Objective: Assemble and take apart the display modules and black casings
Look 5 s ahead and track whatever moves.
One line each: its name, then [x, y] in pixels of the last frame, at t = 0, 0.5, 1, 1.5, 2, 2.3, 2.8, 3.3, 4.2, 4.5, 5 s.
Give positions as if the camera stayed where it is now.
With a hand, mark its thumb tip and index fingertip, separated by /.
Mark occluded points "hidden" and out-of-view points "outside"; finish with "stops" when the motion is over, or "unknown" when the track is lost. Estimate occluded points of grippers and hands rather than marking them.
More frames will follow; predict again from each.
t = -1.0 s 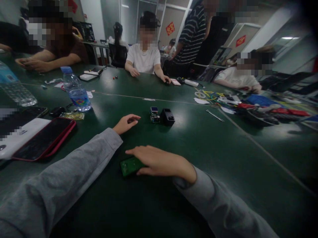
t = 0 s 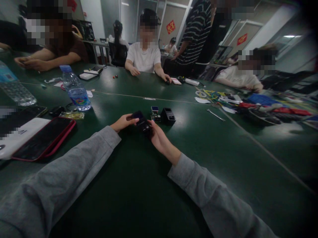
black casing: [142, 123] [141, 122] [142, 115] [137, 110] [129, 112] [127, 116] [132, 117] [128, 113] stops
right hand: [150, 122]/[147, 120] [138, 131]/[144, 117] [141, 122]/[150, 110] [136, 124]/[140, 110] [125, 122]/[130, 109] [124, 126]/[127, 114] [140, 128]/[140, 118] [155, 127]/[155, 115] [157, 127]/[157, 118] [157, 127]/[157, 119] [159, 125]/[164, 115]

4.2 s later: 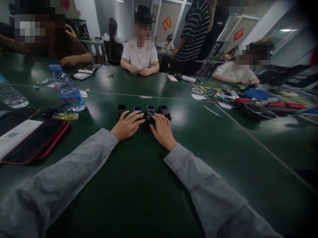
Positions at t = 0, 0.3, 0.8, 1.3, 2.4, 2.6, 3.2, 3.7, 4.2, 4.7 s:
left hand: [136, 126]/[145, 120] [136, 125]/[143, 120] [129, 116]/[133, 112] [130, 117]/[133, 113] [136, 123]/[140, 121] [135, 123]/[139, 121] [128, 119]/[133, 114] [127, 118]/[133, 113] [134, 129]/[135, 133] [135, 131]/[133, 136]
right hand: [152, 125]/[152, 116] [152, 125]/[153, 117] [155, 123]/[159, 113] [154, 124]/[158, 113] [151, 126]/[150, 116] [150, 127]/[149, 116] [158, 121]/[163, 113] [157, 122]/[160, 114] [162, 120]/[165, 113] [167, 115]/[171, 113]

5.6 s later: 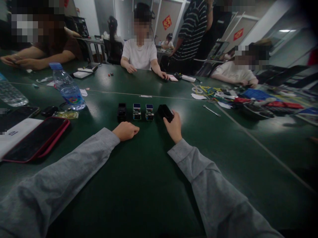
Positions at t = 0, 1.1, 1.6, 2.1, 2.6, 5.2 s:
black casing: [165, 113] [276, 173] [276, 173] [276, 173] [276, 173] hidden
display module with green circuit board: [150, 112] [150, 112] [151, 113] [154, 114] [156, 115] hidden
right hand: [165, 117]/[172, 110] [238, 143]/[254, 129] [150, 122]/[153, 116] [157, 118]/[157, 115] [154, 119]/[158, 112] unknown

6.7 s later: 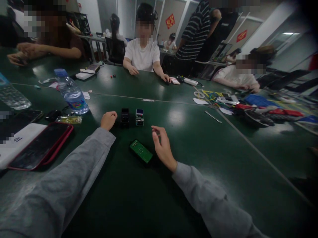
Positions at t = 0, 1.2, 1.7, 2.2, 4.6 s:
black casing: [125, 118] [125, 118] [125, 118] [124, 118] [271, 179]
display module with green circuit board: [140, 117] [159, 134] [205, 155] [280, 191] hidden
left hand: [114, 118]/[116, 120] [115, 120]/[119, 121] [116, 120]/[120, 120] [118, 118]/[120, 109] [128, 122]/[128, 119]
right hand: [152, 135]/[150, 128] [160, 139]/[163, 127] unknown

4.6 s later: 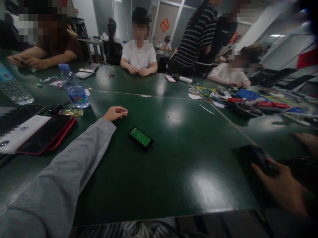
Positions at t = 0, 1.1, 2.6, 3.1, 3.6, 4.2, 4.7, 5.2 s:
black casing: [141, 138] [141, 138] [161, 122] [156, 118] [152, 116] stops
display module with green circuit board: [141, 137] [141, 137] [160, 119] [157, 115] [152, 113] [153, 112] [154, 114] hidden
black casing: [259, 159] [145, 117] [138, 114] stops
left hand: [127, 113]/[128, 111] [130, 113]/[130, 111] [138, 119]/[139, 109] stops
right hand: [247, 165]/[262, 158] [147, 125]/[147, 115] [159, 125]/[157, 113] [156, 120]/[158, 109] [149, 121]/[156, 110] [151, 120]/[156, 110] [154, 119]/[156, 110] [155, 120]/[156, 109]

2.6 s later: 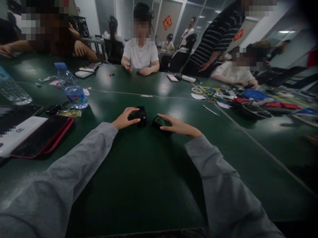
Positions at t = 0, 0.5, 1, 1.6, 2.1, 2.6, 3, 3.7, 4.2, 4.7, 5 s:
black casing: [162, 124] [157, 119] [153, 117] [153, 116] [154, 116] [153, 115] [151, 115] [153, 114] [156, 113] [160, 107] [150, 109]
display module with green circuit board: [161, 121] [158, 117] [153, 114] [153, 114] [155, 116] hidden hidden hidden hidden hidden [160, 108]
right hand: [161, 127]/[158, 114] [157, 122]/[159, 110] [149, 123]/[157, 111] [152, 122]/[157, 112] [155, 120]/[157, 111] [156, 122]/[157, 110] [152, 122]/[152, 111] [150, 120]/[155, 110] [155, 119]/[159, 110] [157, 116]/[162, 105] [150, 117]/[151, 107]

